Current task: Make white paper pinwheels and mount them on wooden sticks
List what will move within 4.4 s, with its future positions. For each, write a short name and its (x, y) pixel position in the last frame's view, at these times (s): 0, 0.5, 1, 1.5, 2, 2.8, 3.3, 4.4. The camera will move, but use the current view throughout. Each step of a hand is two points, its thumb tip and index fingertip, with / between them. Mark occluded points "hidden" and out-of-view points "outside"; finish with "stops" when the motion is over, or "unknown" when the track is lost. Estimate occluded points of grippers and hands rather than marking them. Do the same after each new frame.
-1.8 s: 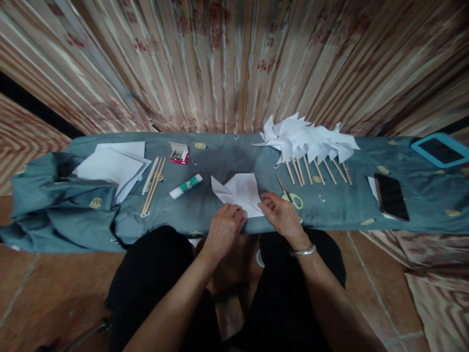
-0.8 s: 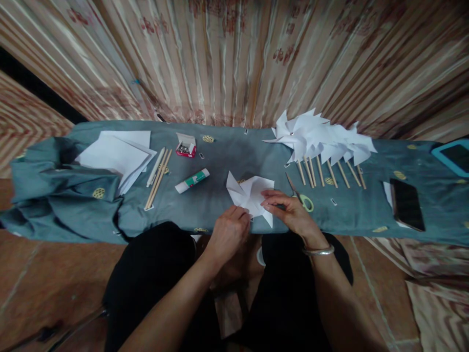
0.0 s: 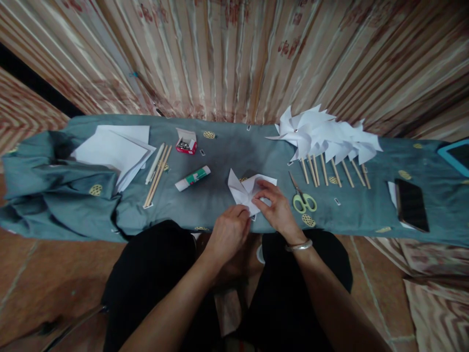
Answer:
right hand: (253, 200)/(253, 201) (253, 199)/(252, 201) (253, 199)/(252, 200) (254, 199)/(252, 200) (254, 199)/(252, 199) (259, 209)/(248, 198) (254, 210)/(245, 200) (269, 186)/(264, 173)

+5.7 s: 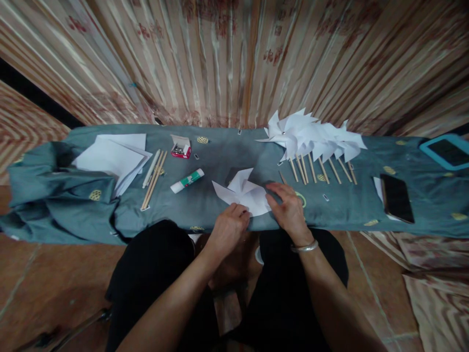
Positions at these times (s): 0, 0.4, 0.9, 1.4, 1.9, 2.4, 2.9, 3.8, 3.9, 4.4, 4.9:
right hand: (269, 195)/(263, 187) (274, 200)/(260, 196) (269, 207)/(259, 201) (264, 208)/(258, 202) (269, 208)/(261, 203) (257, 204)/(255, 202) (247, 199)/(244, 200) (244, 198)/(242, 201) stops

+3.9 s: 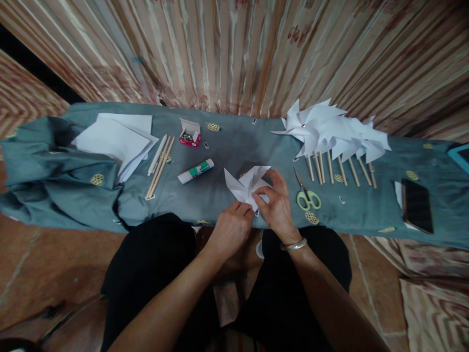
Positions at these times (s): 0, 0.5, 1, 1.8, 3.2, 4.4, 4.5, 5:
left hand: (250, 219)/(251, 219) (250, 219)/(251, 218) (251, 219)/(251, 220) (251, 219)/(251, 220) (246, 203)/(252, 197) stops
right hand: (256, 194)/(253, 196) (255, 194)/(253, 196) (256, 195)/(251, 194) (256, 195)/(247, 193) (260, 201)/(247, 191) (263, 200)/(249, 191) stops

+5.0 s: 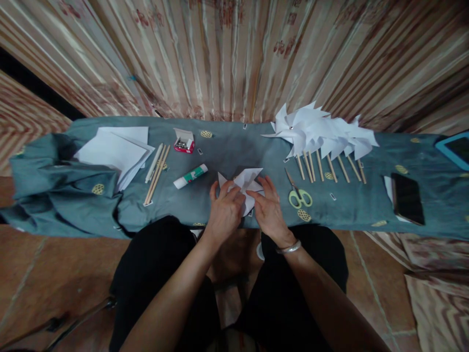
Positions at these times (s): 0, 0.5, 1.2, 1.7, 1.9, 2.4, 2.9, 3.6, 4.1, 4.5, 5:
left hand: (240, 203)/(246, 199) (240, 203)/(246, 200) (239, 203)/(246, 198) (239, 203)/(245, 199) (240, 204)/(246, 199) (241, 204)/(247, 197) (243, 202)/(247, 198) (242, 201)/(246, 198) (241, 203)/(247, 198) (227, 204)/(229, 191) (220, 208)/(222, 195)
right hand: (257, 201)/(245, 192) (257, 202)/(244, 193) (255, 201)/(242, 193) (253, 201)/(241, 194) (253, 201)/(241, 194) (256, 200)/(243, 193) (255, 200)/(243, 193) (253, 199)/(243, 192) (252, 200)/(242, 194) (246, 210)/(242, 196) (248, 209)/(242, 201)

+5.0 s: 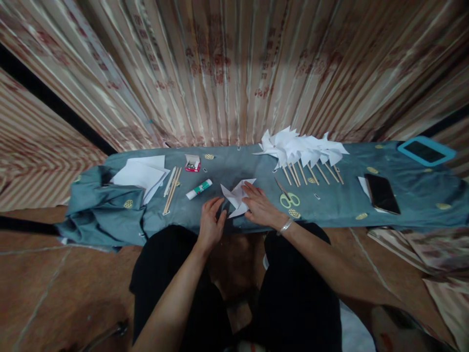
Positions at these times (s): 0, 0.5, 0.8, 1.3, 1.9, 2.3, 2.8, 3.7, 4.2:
left hand: (224, 210)/(226, 201) (223, 197)/(228, 198) (226, 193)/(235, 195) (235, 194)/(239, 194) (241, 199)/(240, 195) (241, 196)/(237, 189) (244, 197)/(240, 192) (245, 197)/(242, 195) (241, 197)/(239, 193)
right hand: (247, 212)/(242, 206) (246, 204)/(241, 205) (247, 202)/(242, 204) (252, 206)/(241, 201) (247, 207)/(238, 199) (232, 223)/(237, 192) (241, 212)/(240, 194) (257, 201)/(241, 197) (254, 202)/(239, 196)

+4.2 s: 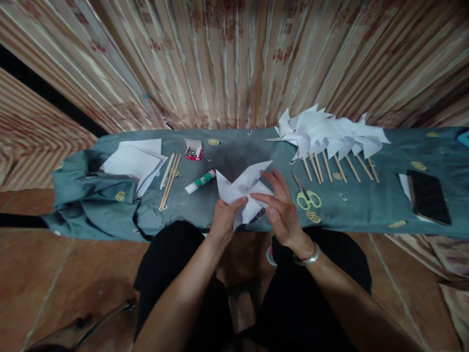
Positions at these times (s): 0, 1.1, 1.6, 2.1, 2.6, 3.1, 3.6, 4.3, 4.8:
white paper pinwheel: (245, 195) (133, 150) (139, 152) (136, 153) (167, 152) (201, 154) (209, 158) (217, 160) (226, 163)
small metal thumbtack: hidden hidden hidden hidden hidden (244, 195) hidden hidden (266, 183)
left hand: (251, 198)/(248, 191) (139, 152)/(136, 145) (143, 158)/(139, 149) (141, 160)/(136, 152) (171, 156)/(166, 149) (205, 157)/(198, 148) (214, 159)/(207, 150) (222, 161)/(217, 157) (231, 165)/(225, 164)

